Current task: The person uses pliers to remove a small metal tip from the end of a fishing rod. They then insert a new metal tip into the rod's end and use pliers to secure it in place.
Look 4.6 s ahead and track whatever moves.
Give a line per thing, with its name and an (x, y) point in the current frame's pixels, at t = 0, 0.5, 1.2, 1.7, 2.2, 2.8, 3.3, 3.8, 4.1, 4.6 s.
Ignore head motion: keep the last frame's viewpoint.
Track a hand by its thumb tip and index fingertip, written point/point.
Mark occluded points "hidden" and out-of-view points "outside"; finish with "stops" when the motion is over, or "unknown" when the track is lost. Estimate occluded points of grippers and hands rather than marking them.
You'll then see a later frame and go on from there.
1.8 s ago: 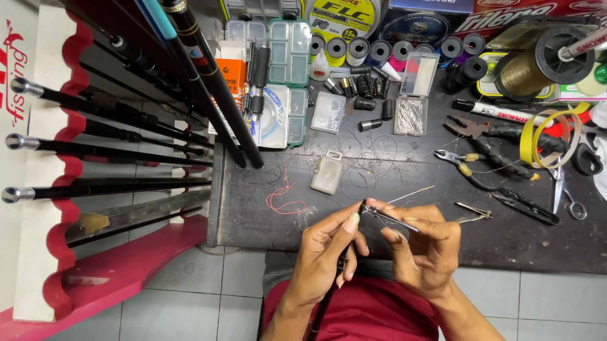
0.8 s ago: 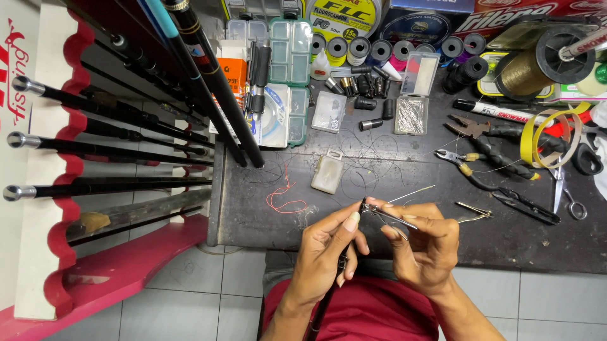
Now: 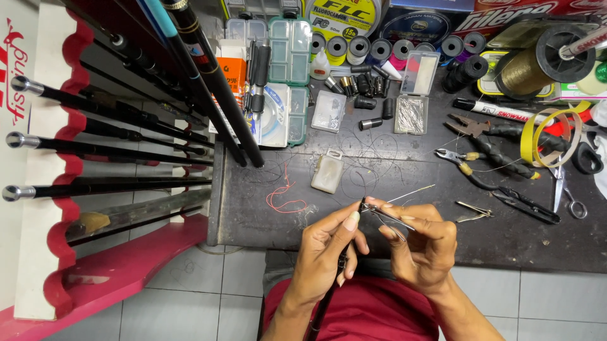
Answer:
silver nail clipper: (388, 218) (388, 218) (396, 217) (406, 217) (405, 217) (406, 216) (405, 216) (411, 211) (417, 157) (403, 139)
left hand: (353, 221)/(367, 201) (353, 221)/(366, 201) (353, 220)/(372, 203) (351, 221)/(374, 207) (350, 219)/(371, 208) (350, 221)/(371, 214) (351, 223)/(370, 212) (350, 223)/(370, 212) (354, 224)/(369, 215) (357, 223)/(368, 210)
right hand: (390, 231)/(404, 218) (390, 231)/(410, 219) (394, 231)/(418, 224) (400, 235)/(429, 224) (399, 235)/(428, 222) (399, 235)/(428, 222) (399, 233)/(427, 222) (403, 227)/(433, 216) (409, 170)/(433, 159) (397, 151)/(413, 138)

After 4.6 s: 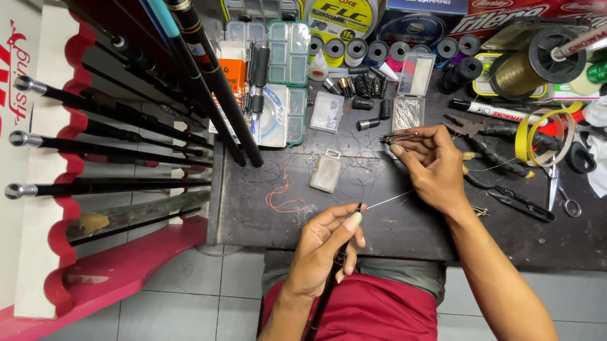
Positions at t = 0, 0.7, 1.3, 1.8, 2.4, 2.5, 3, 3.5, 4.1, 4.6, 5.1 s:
black telescopic fishing rod: (332, 278) (332, 275) (329, 273) (324, 268) (323, 266) (323, 266) (322, 266) (327, 273) (337, 278) stops
silver nail clipper: (400, 138) (400, 139) (372, 125) (340, 117) (338, 119) (338, 119) (337, 120) (392, 132) (412, 214) (397, 219) (392, 219)
left hand: (355, 220)/(366, 208) (354, 219)/(365, 206) (352, 218)/(361, 204) (346, 219)/(356, 197) (345, 220)/(356, 194) (343, 218)/(356, 195) (342, 214)/(357, 201) (348, 215)/(361, 203) (360, 220)/(372, 206) stops
right hand: (394, 150)/(410, 137) (395, 147)/(406, 138) (365, 132)/(378, 125) (334, 123)/(343, 114) (334, 125)/(338, 114) (333, 125)/(337, 114) (334, 125)/(337, 114) (385, 141)/(404, 132) (406, 227)/(432, 221) (396, 234)/(419, 224) (391, 233)/(413, 225)

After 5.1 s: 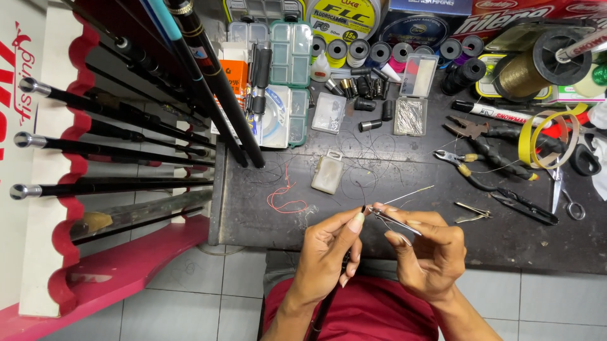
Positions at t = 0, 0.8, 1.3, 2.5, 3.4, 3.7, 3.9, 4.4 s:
silver nail clipper: (394, 222) (391, 221) (390, 221) (389, 223) (428, 186) (435, 190) (447, 195) (449, 207)
left hand: (358, 221)/(374, 209) (357, 222)/(373, 208) (359, 223)/(372, 209) (359, 219)/(373, 212) (360, 221)/(373, 211) (356, 219)/(372, 212) (357, 218)/(375, 216) (369, 210)/(387, 211)
right hand: (393, 235)/(415, 227) (391, 233)/(410, 223) (390, 234)/(410, 225) (384, 235)/(403, 228) (425, 178)/(435, 191) (431, 181)/(442, 196) (443, 187)/(453, 200) (433, 200)/(444, 209)

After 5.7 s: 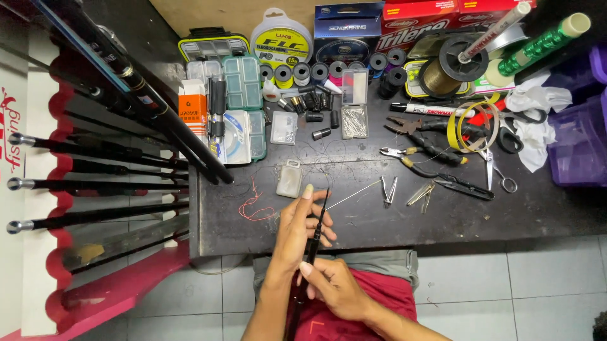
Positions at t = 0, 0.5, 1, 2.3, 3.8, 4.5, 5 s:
black telescopic fishing rod: (305, 270) (317, 278) (328, 275) (322, 254) (314, 246) stops
left hand: (309, 189)/(331, 194) (303, 238)/(314, 235) (321, 300)/(329, 289) (317, 268)/(315, 248) (312, 252)/(309, 234) (313, 256)/(309, 236) (314, 258)/(312, 237)
right hand: (304, 266)/(303, 285) (325, 247)/(319, 268) (375, 197)/(362, 215) (385, 202)/(369, 200) (369, 204)/(361, 211) (372, 206)/(353, 201) (379, 204)/(363, 202)

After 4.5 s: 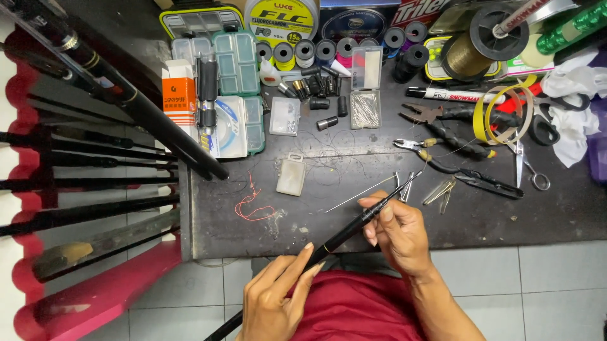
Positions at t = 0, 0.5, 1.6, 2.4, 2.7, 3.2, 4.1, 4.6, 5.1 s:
black telescopic fishing rod: (315, 257) (316, 258) (317, 260) (316, 260) (317, 261) (316, 261) (316, 262) (316, 264) (333, 286)
left hand: (314, 268)/(311, 246) (316, 271)/(314, 248) (316, 271)/(314, 250) (315, 273)/(313, 251) (316, 273)/(314, 249) (316, 272)/(312, 250) (316, 274)/(312, 251) (316, 275)/(314, 252) (361, 279)/(359, 257)
right hand: (383, 210)/(362, 202) (392, 207)/(373, 205) (399, 208)/(379, 200) (413, 194)/(398, 193) (405, 196)/(394, 194) (396, 202)/(387, 207) (409, 193)/(398, 193) (411, 198)/(390, 191) (397, 233)/(371, 244)

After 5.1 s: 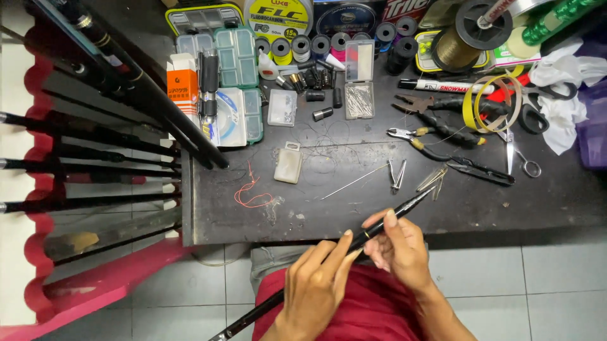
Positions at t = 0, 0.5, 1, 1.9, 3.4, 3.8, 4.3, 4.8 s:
black telescopic fishing rod: (327, 263) (374, 287) (370, 293) (346, 277) (329, 254) (310, 263) (275, 260) (269, 247)
left hand: (353, 254)/(351, 232) outside/(368, 286) outside/(260, 298) (339, 277)/(334, 247) (323, 270)/(336, 261) (301, 284)/(312, 270) (250, 303)/(254, 287) (233, 311)/(236, 299)
right hand: (389, 214)/(365, 226) (491, 231)/(458, 240) (557, 226)/(518, 234) (397, 205)/(377, 225) (389, 180)/(379, 183) (393, 162)/(390, 165) (380, 120)/(376, 129) (323, 137)/(325, 142)

